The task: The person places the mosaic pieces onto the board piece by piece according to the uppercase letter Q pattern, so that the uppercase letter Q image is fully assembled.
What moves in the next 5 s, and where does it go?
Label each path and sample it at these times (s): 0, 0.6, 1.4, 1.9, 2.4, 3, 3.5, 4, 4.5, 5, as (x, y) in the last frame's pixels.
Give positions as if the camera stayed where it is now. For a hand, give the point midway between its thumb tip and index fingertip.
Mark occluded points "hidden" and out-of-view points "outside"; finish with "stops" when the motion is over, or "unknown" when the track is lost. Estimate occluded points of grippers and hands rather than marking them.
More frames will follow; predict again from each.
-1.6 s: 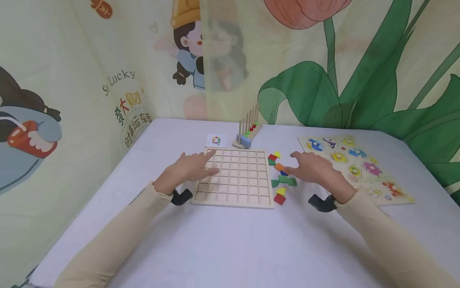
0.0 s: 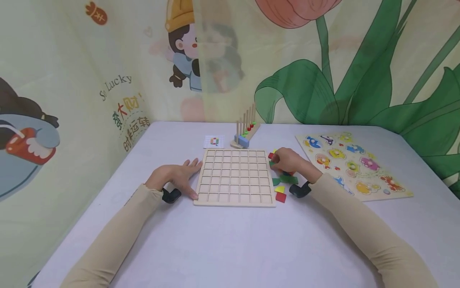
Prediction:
green quarter-circle tile: (272, 163) (276, 162) (251, 160) stops
right hand: (270, 165) (276, 164) (253, 159) (250, 160) (250, 161) (252, 165) (251, 164) (255, 162) (273, 164) (283, 167)

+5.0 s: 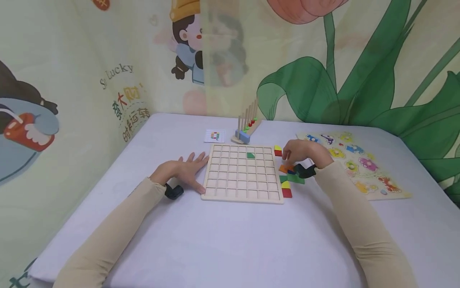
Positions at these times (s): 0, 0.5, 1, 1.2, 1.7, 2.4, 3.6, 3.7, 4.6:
orange square tile: (283, 170) (282, 169) (279, 160) (271, 157) (260, 156) (251, 160) stops
right hand: (284, 164) (280, 171) (277, 163) (268, 156) (258, 156) (251, 160) (250, 162) (250, 162) (278, 161)

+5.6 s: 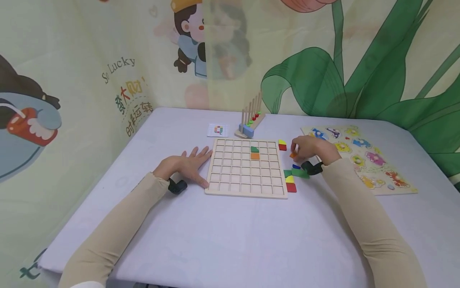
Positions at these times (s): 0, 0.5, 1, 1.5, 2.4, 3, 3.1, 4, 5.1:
orange square tile: (293, 155) (293, 153) (281, 146) (263, 154) (257, 161) stops
green quarter-circle tile: (287, 173) (287, 173) (287, 173) hidden hidden hidden hidden hidden (289, 163)
right hand: (292, 158) (292, 154) (278, 146) (261, 154) (257, 159) (254, 162) (254, 162) (260, 162) (285, 162)

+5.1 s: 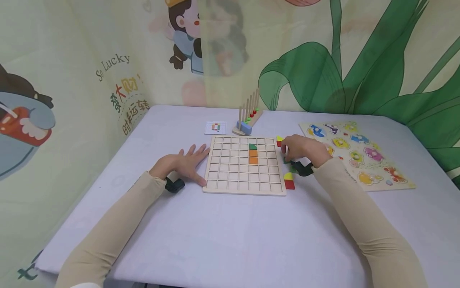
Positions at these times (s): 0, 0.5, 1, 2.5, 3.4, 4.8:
green quarter-circle tile: (287, 160) (284, 158) (272, 152) (252, 167) stops
right hand: (283, 160) (283, 161) (269, 156) (252, 170) stops

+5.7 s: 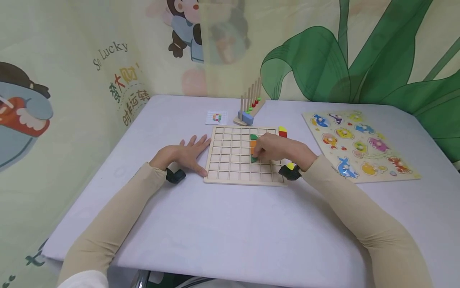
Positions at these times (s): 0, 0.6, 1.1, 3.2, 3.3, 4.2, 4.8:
red square tile: (282, 134) (282, 134) (282, 134) (289, 143) (289, 143) (254, 147) (243, 158)
right hand: (255, 159) (284, 134) (289, 134) (286, 147) (286, 147) (255, 147) (244, 157)

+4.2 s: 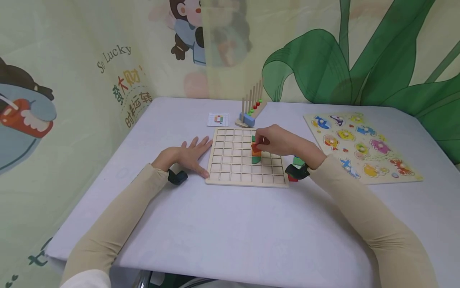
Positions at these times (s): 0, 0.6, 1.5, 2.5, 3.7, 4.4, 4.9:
red square tile: (256, 148) (244, 159) stops
right hand: (256, 148) (246, 159) (245, 161) (247, 159) (296, 152) (289, 142) (288, 138)

